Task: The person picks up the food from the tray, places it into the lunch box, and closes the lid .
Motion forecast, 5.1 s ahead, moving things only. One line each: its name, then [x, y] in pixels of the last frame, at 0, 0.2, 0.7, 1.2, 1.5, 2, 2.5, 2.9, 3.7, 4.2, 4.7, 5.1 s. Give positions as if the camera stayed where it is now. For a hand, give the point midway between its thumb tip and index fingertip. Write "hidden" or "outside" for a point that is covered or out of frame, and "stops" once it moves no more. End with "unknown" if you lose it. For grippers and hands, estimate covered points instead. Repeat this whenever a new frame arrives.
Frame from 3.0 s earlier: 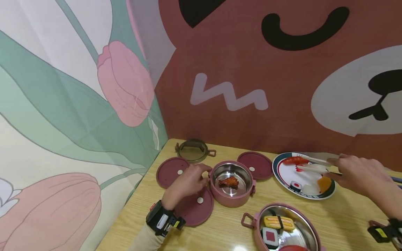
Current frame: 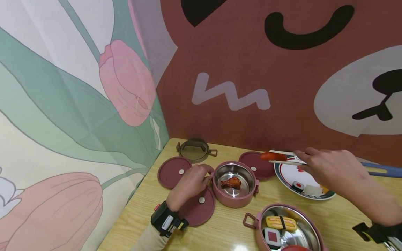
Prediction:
blue-handled tongs with white tips: [333, 164] [329, 168] [308, 176] [290, 181] [285, 181] [283, 180] [285, 181] [302, 179] [347, 177] [345, 186] [342, 182] [344, 181]
red toy sausage: [274, 157] [263, 162] [246, 175] [234, 183] [234, 186] [233, 189] stops
right hand: [300, 164] [291, 169] [271, 182] [258, 188] [258, 191] [254, 193] [252, 192] [263, 185] [326, 180] [326, 188] [324, 187] [322, 185]

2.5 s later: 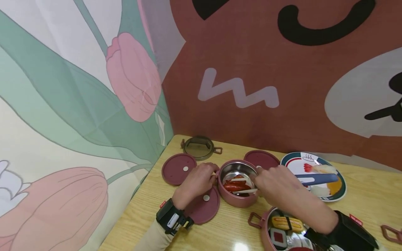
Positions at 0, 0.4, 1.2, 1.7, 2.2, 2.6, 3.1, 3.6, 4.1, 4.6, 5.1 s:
blue-handled tongs with white tips: [294, 181] [312, 181] [358, 179] [355, 188] [353, 184] [354, 183] [347, 179] [333, 179] [314, 170] [299, 165] [291, 166]
small toy sushi roll with red center: [305, 187] [305, 187] [305, 187] [305, 187] [304, 184] [303, 182] [294, 175] [265, 176] [252, 176] [251, 179] [249, 180]
right hand: [259, 191] [271, 185] [336, 182] [335, 190] [333, 189] [331, 187] [326, 182] [296, 181] [275, 182] [270, 182] [264, 181]

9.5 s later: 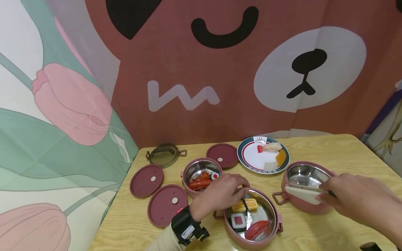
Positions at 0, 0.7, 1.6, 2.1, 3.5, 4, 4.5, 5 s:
blue-handled tongs with white tips: [333, 195] [323, 205] [321, 153] [322, 144] [321, 144] [322, 156] [325, 177] [326, 178]
toy shrimp sushi with red tail: [269, 147] [269, 147] [269, 147] [269, 147] [267, 145] [270, 157] [275, 178] [271, 183]
large pink steel-lined lunch box bowl: [309, 187] [285, 193] [281, 195] [273, 192] stops
pink lunch box bowl with egg, tuna and roll sushi: [252, 218] [253, 234] [252, 228] stops
left hand: [251, 190] [251, 204] [261, 199] [258, 193] [252, 193] stops
right hand: [325, 202] [299, 208] [303, 156] [295, 149] [293, 148] [304, 161] [309, 179] [299, 185]

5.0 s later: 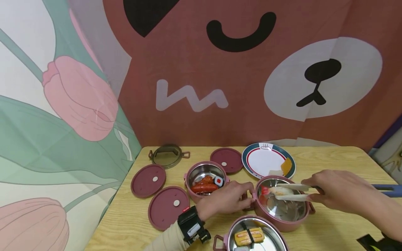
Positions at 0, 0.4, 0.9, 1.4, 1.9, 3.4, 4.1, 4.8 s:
blue-handled tongs with white tips: [336, 190] [335, 192] [331, 185] [335, 166] [328, 164] [322, 163] stops
toy shrimp sushi with red tail: [277, 192] [276, 198] stops
white toy food slice: [276, 173] [276, 173] [276, 173] [276, 173] [276, 173] [269, 170] stops
right hand: [307, 196] [301, 200] [307, 188] [312, 169] [299, 174] [292, 171] [295, 168] [292, 171]

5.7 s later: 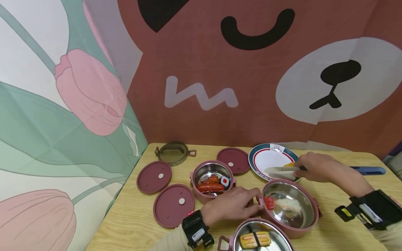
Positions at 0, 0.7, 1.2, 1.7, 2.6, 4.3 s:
blue-handled tongs with white tips: [327, 171] [337, 169] [343, 187] [340, 206] [339, 205] hidden
white toy food slice: [273, 172] [281, 165] [283, 183] [279, 207] [281, 214] [281, 216]
right hand: [296, 179] [310, 170] [321, 188] [313, 210] [307, 211] unknown

